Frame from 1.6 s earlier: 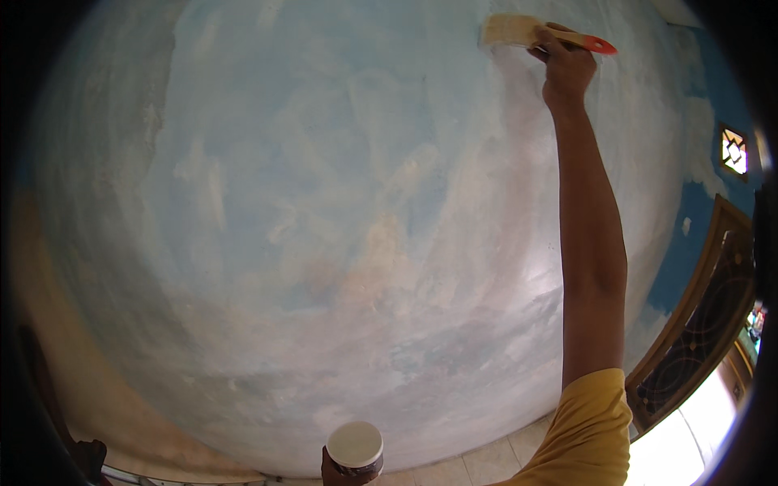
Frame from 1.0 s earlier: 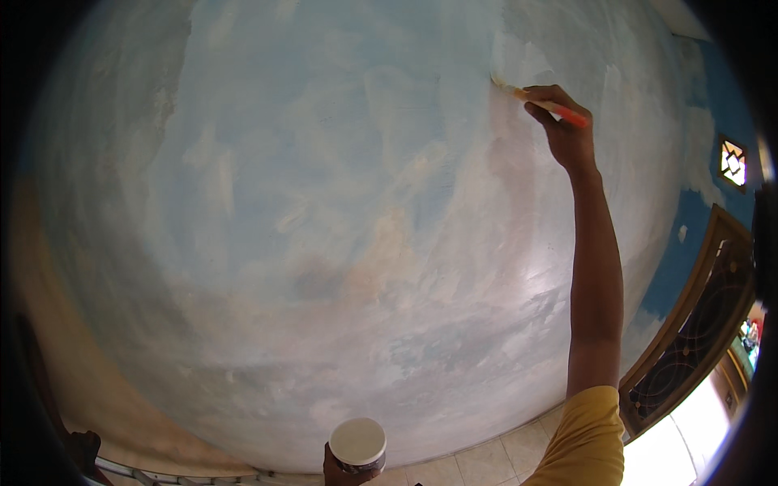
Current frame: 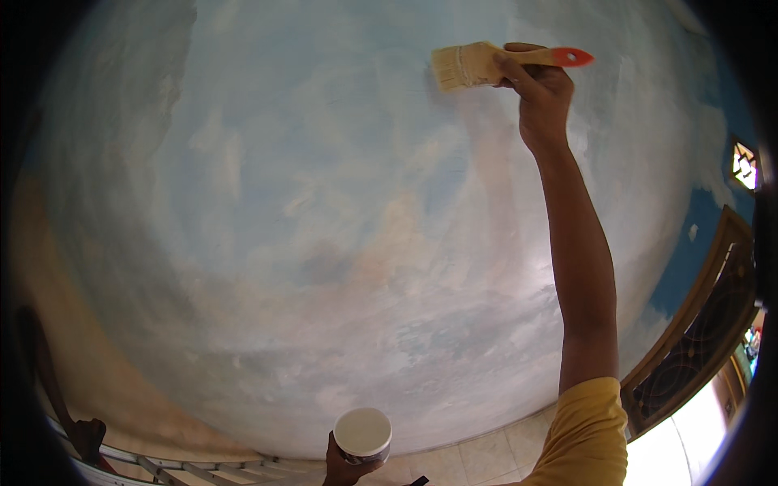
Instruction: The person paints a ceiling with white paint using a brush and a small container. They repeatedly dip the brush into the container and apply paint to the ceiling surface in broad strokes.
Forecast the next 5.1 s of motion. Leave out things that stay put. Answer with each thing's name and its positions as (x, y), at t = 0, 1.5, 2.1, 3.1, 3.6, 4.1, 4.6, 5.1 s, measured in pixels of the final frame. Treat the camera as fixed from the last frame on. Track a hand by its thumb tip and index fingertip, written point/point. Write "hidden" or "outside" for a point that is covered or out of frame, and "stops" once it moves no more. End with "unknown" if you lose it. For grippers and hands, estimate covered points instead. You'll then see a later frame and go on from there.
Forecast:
paintbrush with orange-tipped wooden handle: (508, 62) (516, 55) (474, 160) (435, 242) (499, 173) (494, 162) (484, 222) (479, 171)
small white paint container: (363, 437) (352, 444) (349, 445) (358, 443) stops
left hand: (384, 463)/(352, 425) (377, 468)/(342, 435) (372, 471)/(338, 438) (377, 472)/(347, 436) stops
right hand: (500, 59)/(503, 51) (502, 57)/(508, 50) (469, 151)/(471, 144) (436, 244)/(434, 237) (493, 170)/(500, 164) (483, 158)/(492, 156) (476, 222)/(485, 216) (479, 182)/(473, 171)

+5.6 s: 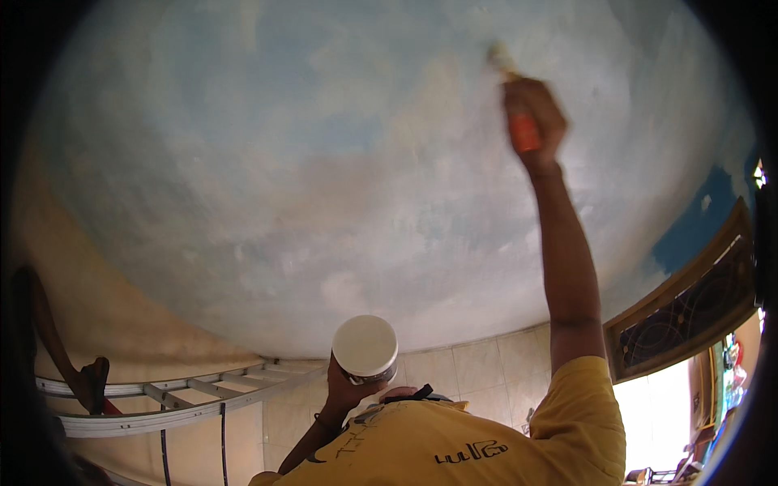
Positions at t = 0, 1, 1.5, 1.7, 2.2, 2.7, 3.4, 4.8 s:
paintbrush with orange-tipped wooden handle: (513, 92) (464, 342) (505, 417) (499, 401) (482, 369) (476, 365) (506, 401) (492, 395)
small white paint container: (366, 350) (352, 362) (345, 362) (338, 355) (324, 358) (321, 363) (364, 395) (398, 366)
left hand: (385, 384)/(357, 342) (374, 392)/(349, 357) (370, 391)/(341, 359) (365, 381)/(335, 352) (349, 375)/(324, 356) (346, 379)/(317, 363) (383, 401)/(354, 397) (414, 378)/(392, 360)
right hand: (499, 103)/(498, 95) (457, 343)/(461, 339) (502, 413)/(504, 413) (494, 400)/(497, 398) (477, 368)/(481, 366) (472, 369)/(475, 365) (500, 396)/(505, 397) (486, 393)/(485, 398)

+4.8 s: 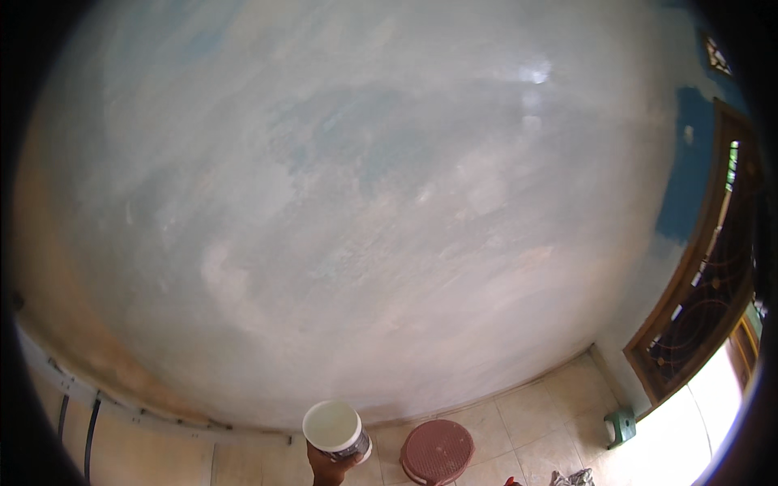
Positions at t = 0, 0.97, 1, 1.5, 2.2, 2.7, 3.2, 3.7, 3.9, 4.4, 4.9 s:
paintbrush with orange-tipped wooden handle: (511, 481) outside outside outside outside (530, 467) (499, 423) (529, 400) (524, 420) (525, 456) (517, 435)
small white paint container: (337, 433) (355, 443) (356, 444) (377, 439) (368, 433) (375, 434) (370, 463) (432, 485) (433, 481) (417, 480) outside
left hand: (363, 454)/(329, 423) (368, 471)/(349, 437) (369, 470)/(350, 438) (391, 460)/(370, 434) (386, 456)/(358, 428) (392, 463)/(369, 429) (403, 483)/(366, 463) outside/(427, 484) outside/(427, 478) outside/(404, 473) outside
right hand: (502, 479)/(502, 485) outside outside outside outside (531, 466)/(535, 463) (503, 420)/(504, 416) (518, 405)/(518, 399) (522, 420)/(523, 416) (526, 454)/(529, 449) (507, 441)/(508, 434)

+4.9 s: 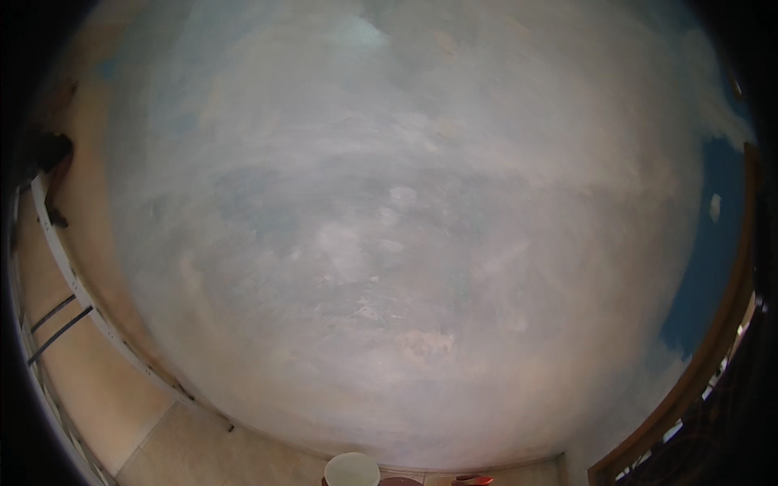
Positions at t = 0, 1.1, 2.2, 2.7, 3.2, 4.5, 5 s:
paintbrush with orange-tipped wooden handle: (464, 481) outside outside (537, 480) (515, 460) (457, 385) (515, 315)
small white paint container: (353, 471) outside outside (366, 471) (374, 453) (441, 396) (457, 274)
left hand: outside/(339, 472) outside outside outside/(372, 473) (402, 472)/(387, 455) (435, 401)/(437, 385) (486, 278)/(453, 275)
right hand: (454, 482)/(458, 478) outside outside (530, 478)/(534, 476) (511, 459)/(513, 457) (455, 394)/(448, 388) (511, 317)/(514, 316)

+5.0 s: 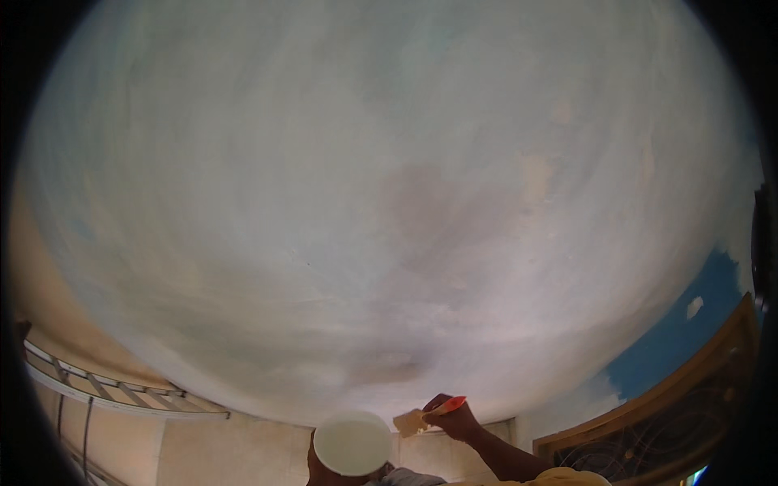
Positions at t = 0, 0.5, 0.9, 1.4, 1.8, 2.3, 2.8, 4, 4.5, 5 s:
paintbrush with orange-tipped wooden handle: (429, 414) (535, 365) (522, 398) (428, 404) (418, 406) (440, 404) (475, 397) outside hidden hidden
small white paint container: (353, 443) (398, 408) (421, 404) (406, 405) (406, 409) (416, 409) (416, 412) (423, 424) (387, 420) (382, 430)
left hand: (370, 467)/(354, 427) (410, 441)/(378, 384) (426, 434)/(401, 381) (416, 433)/(388, 382) (414, 431)/(392, 389) (427, 436)/(401, 390) (424, 440)/(388, 393) (442, 458)/(397, 405) (411, 453)/(358, 404) (405, 461)/(353, 413)
right hand: (424, 419)/(428, 413) (546, 367)/(551, 359) (510, 402)/(522, 389) (420, 412)/(419, 397) (405, 418)/(402, 398) (428, 416)/(430, 399) (464, 401)/(465, 393) unknown

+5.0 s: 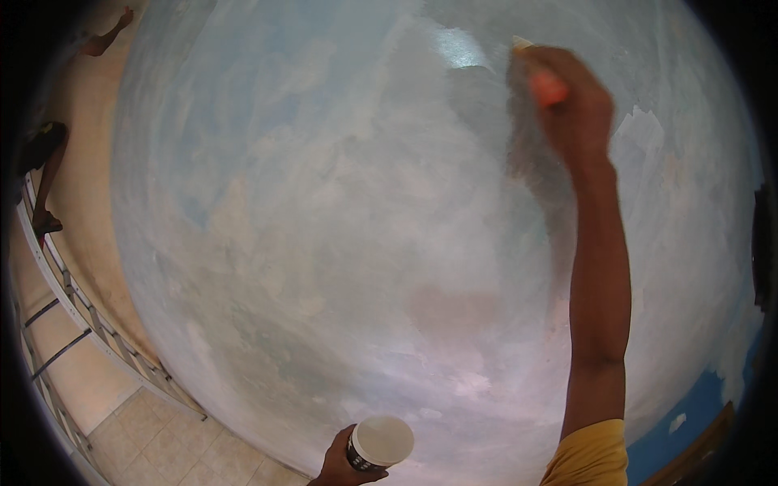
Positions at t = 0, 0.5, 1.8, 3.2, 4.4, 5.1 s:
paintbrush with orange-tipped wooden handle: (535, 70) (570, 54) (524, 78) (493, 192) (575, 173) (588, 183)
small white paint container: (381, 443) (367, 441) (365, 442) (378, 451) (384, 458) (393, 461)
left hand: (390, 474)/(361, 425) (380, 471)/(348, 422) (377, 473)/(345, 428) (387, 481)/(359, 434) outside/(368, 443) outside/(382, 446)
right hand: (542, 79)/(539, 61) (559, 45)/(565, 37) (509, 83)/(515, 72) (484, 190)/(492, 185) (579, 177)/(580, 170) (581, 179)/(586, 168)

